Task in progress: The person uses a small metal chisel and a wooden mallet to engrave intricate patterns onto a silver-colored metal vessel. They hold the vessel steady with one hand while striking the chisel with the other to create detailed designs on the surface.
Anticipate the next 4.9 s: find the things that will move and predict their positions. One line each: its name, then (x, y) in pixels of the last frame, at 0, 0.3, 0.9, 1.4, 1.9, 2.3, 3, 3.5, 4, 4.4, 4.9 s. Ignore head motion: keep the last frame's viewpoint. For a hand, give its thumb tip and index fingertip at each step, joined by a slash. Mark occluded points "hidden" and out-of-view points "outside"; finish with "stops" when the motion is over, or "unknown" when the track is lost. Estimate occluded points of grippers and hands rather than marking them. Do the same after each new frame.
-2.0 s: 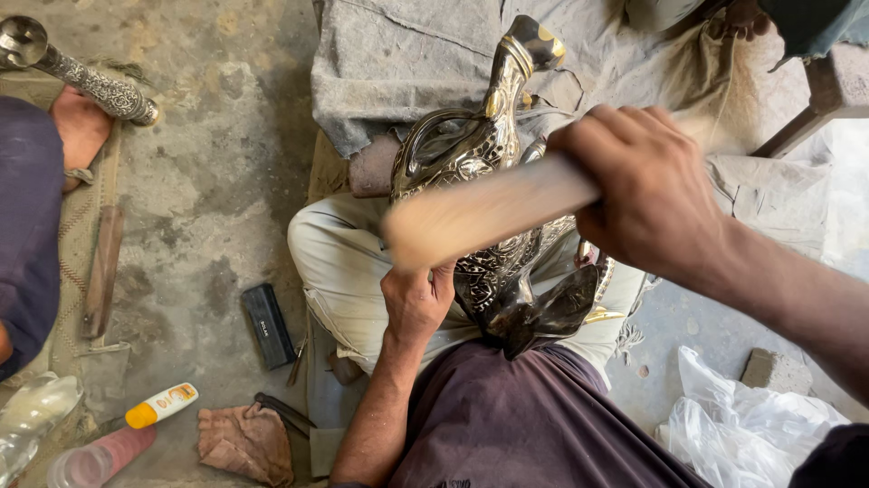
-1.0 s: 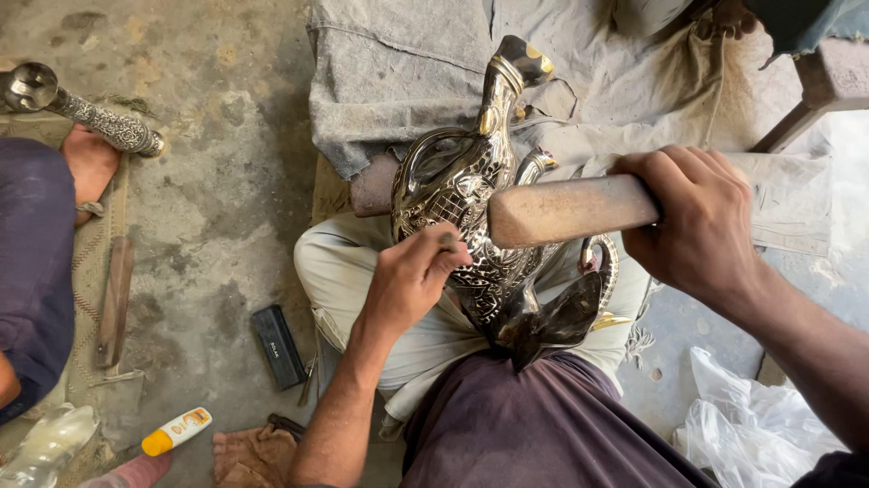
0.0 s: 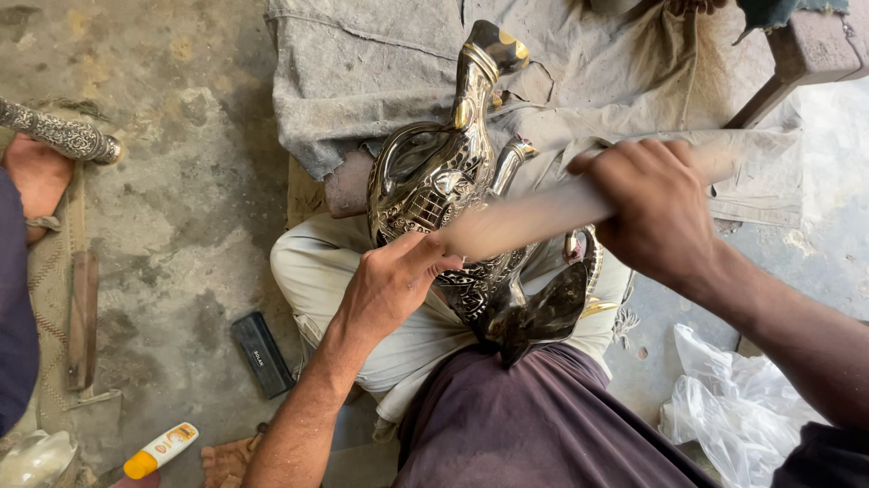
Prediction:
flat wooden mallet stick: (591, 201) (601, 196) (637, 152) (624, 160) (629, 162) (609, 184) (627, 153) (603, 178) (613, 187) (568, 205) (578, 201)
small metal chisel: hidden (457, 248) (463, 243) (456, 245) (463, 246) (462, 246) (460, 245) (427, 251) (394, 257) (422, 258) (402, 288)
left hand: (448, 260)/(456, 235) (446, 259)/(453, 236) (451, 259)/(457, 228) (458, 261)/(457, 227) (463, 260)/(461, 228) (458, 259)/(461, 232) (464, 260)/(459, 229) (463, 261)/(454, 236) (417, 261)/(403, 248) (444, 260)/(424, 240) (431, 258)/(420, 244)
right hand: (592, 191)/(583, 164) (589, 192)/(589, 167) (583, 194)/(590, 175) (584, 187)/(598, 153) (590, 186)/(603, 153) (605, 165)/(586, 152) (584, 177)/(599, 142) (613, 189)/(592, 155) (624, 209)/(608, 157) (586, 228)/(554, 155) (590, 188)/(548, 139)

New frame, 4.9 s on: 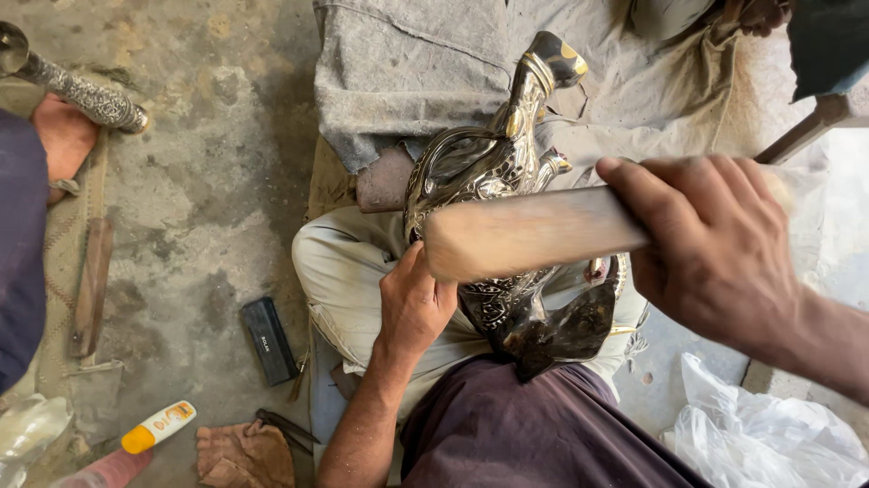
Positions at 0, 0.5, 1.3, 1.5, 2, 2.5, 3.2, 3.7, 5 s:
flat wooden mallet stick: (625, 217) (599, 219) (479, 217) (456, 263) (485, 217) (453, 277) (432, 315) (535, 196) (650, 175)
small metal chisel: (424, 285) (401, 308) hidden hidden hidden hidden hidden hidden (408, 251)
left hand: (459, 258)/(450, 242) (444, 287)/(418, 277) (449, 278)/(434, 261) (470, 265)/(461, 249) (463, 262)/(451, 249) (471, 263)/(457, 248) (474, 266)/(459, 249) (469, 265)/(452, 247) (443, 255)/(417, 240)
right hand: (636, 206)/(606, 153) (578, 193)/(558, 153) (434, 245)/(403, 250) (430, 243)/(388, 261) (446, 233)/(401, 250) (418, 287)/(372, 280) (430, 294)/(385, 273) (436, 246)/(435, 224) (672, 203)/(677, 142)

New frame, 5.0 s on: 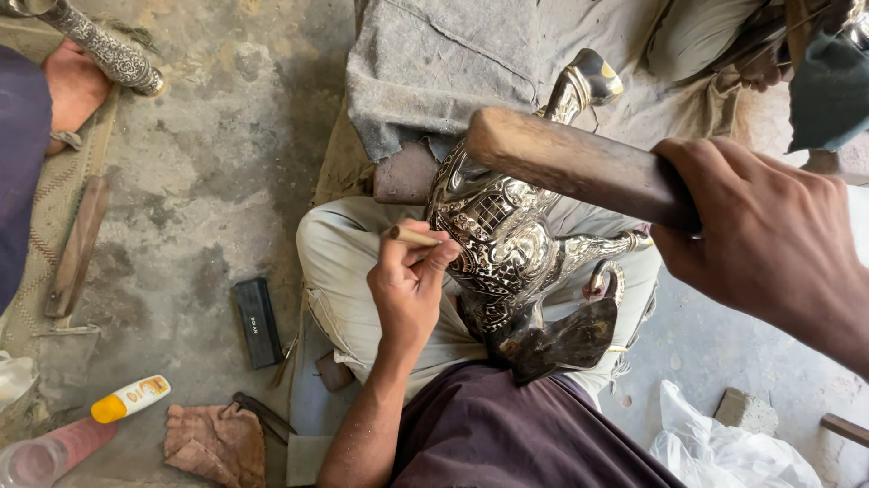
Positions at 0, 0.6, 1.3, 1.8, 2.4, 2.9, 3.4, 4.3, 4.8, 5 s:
flat wooden mallet stick: (659, 190) (538, 217) (570, 204) (496, 234) (513, 197) (530, 192) (515, 218) (555, 205) (569, 224) (595, 225)
left hand: (453, 246)/(428, 229) (459, 259)/(442, 255) (468, 248)/(461, 256) (457, 256)/(455, 248) (458, 250)/(449, 245) (466, 250)/(459, 241) (463, 257)/(453, 247) (457, 254)/(447, 255) (461, 267)/(455, 257) (464, 260)/(451, 255)
right hand: (676, 218)/(686, 162) (542, 182)/(511, 157) (563, 195)/(541, 166) (504, 192)/(486, 172) (536, 217)/(543, 152) (561, 188)/(556, 151) (556, 237)/(531, 172) (572, 214)/(577, 171) (543, 212)/(549, 198) (566, 214)/(577, 195)

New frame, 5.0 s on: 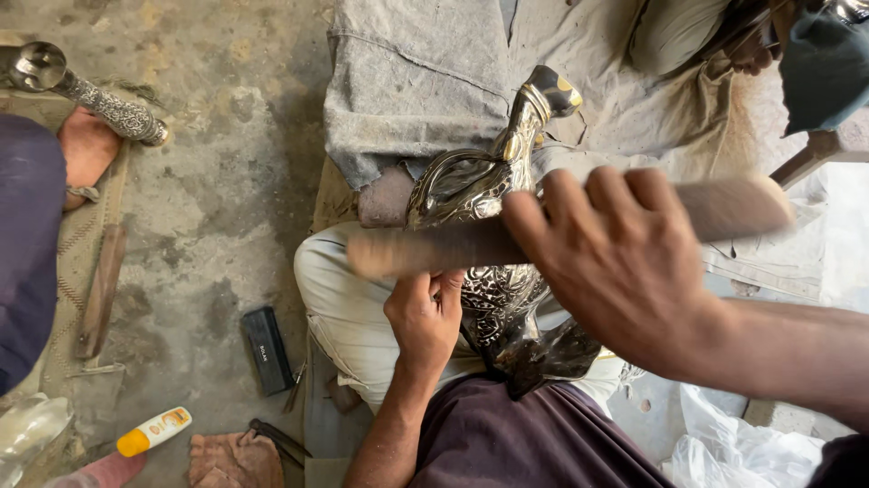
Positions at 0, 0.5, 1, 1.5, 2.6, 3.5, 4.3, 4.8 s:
flat wooden mallet stick: (570, 230) (509, 236) (586, 225) (684, 268) (684, 245) (631, 360) (670, 332) (618, 379)
small metal chisel: hidden hidden (429, 271) (383, 255) (416, 168) (416, 148) (452, 128) (401, 113)
engraved silver metal elephant: (492, 268) (492, 268) (492, 268) (492, 268) (492, 268) (506, 257) (502, 260) (471, 261)
left hand: (458, 270)/(445, 266) (463, 268)/(450, 259) (450, 269)/(437, 258) (412, 258)/(390, 243) (453, 178)/(423, 159) (439, 164)/(426, 160) (466, 140)/(448, 161) (414, 111)/(405, 129)
right hand: (542, 221)/(549, 203) (543, 240)/(540, 208) (588, 211)/(594, 203) (643, 292)/(665, 293) (642, 271)/(670, 263) (603, 368)/(617, 378) (628, 348)/(633, 356) (603, 420)/(603, 393)

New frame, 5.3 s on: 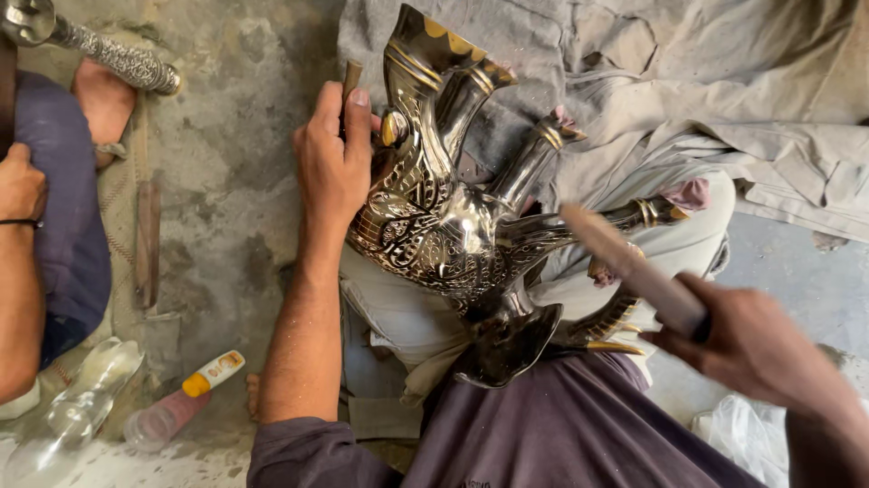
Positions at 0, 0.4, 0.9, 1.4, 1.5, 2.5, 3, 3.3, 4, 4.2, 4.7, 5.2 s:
flat wooden mallet stick: (659, 291) (673, 172) (703, 221) (814, 218) (807, 205) (674, 80) (681, 73) (695, 58) (688, 98) (689, 101) (660, 96) (706, 214)
small metal chisel: (349, 92) (340, 22) (356, 9) outside outside hidden hidden (443, 132) hidden hidden hidden (413, 115)
engraved silver metal elephant: (455, 230) (448, 220) (464, 203) (473, 205) stops
left hand: (358, 92)/(357, 114) (339, 42)/(351, 65) unknown
right hand: (645, 341)/(669, 312) (634, 236)/(641, 192) (668, 289)/(671, 248) (750, 220)/(783, 210) (742, 230)/(776, 217) (700, 99)/(685, 15) (717, 86)/(707, 25) (720, 86)/(729, 19) (720, 120)/(720, 47) (714, 117)/(721, 51) (691, 129)/(699, 56) (685, 222)/(732, 161)

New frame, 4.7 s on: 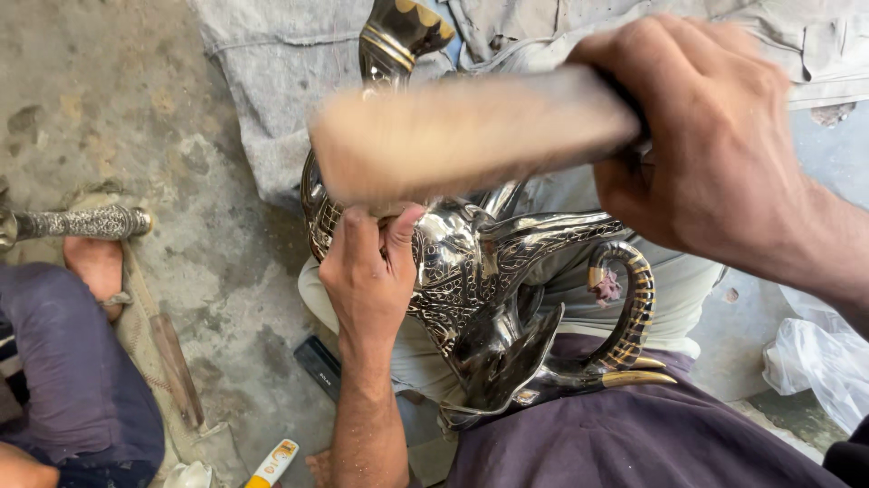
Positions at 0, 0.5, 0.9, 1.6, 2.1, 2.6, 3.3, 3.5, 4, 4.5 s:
flat wooden mallet stick: (570, 115) (670, 206) (671, 130) (570, 195) (597, 162) (552, 197) (558, 156) (584, 156) (627, 157) (618, 164)
small metal chisel: hidden (341, 210) (417, 182) (463, 183) (458, 181) (461, 179) (451, 178) (465, 170) (470, 169) (407, 161)
left hand: (416, 207)/(389, 193) (382, 201)/(358, 194) (435, 201)/(415, 156) (438, 202)/(461, 169) (440, 206)/(464, 164) (432, 199)/(463, 167) (447, 199)/(458, 160) (445, 196)/(458, 168) (451, 197)/(471, 154) (434, 181)/(415, 147)
right hand: (617, 133)/(590, 70) (651, 219)/(678, 144) (652, 265)/(701, 115) (610, 273)/(618, 182) (610, 260)/(649, 180) (593, 273)/(605, 197) (598, 253)/(623, 174) (594, 249)/(636, 168) (592, 242)/(652, 155) (611, 243)/(646, 192)

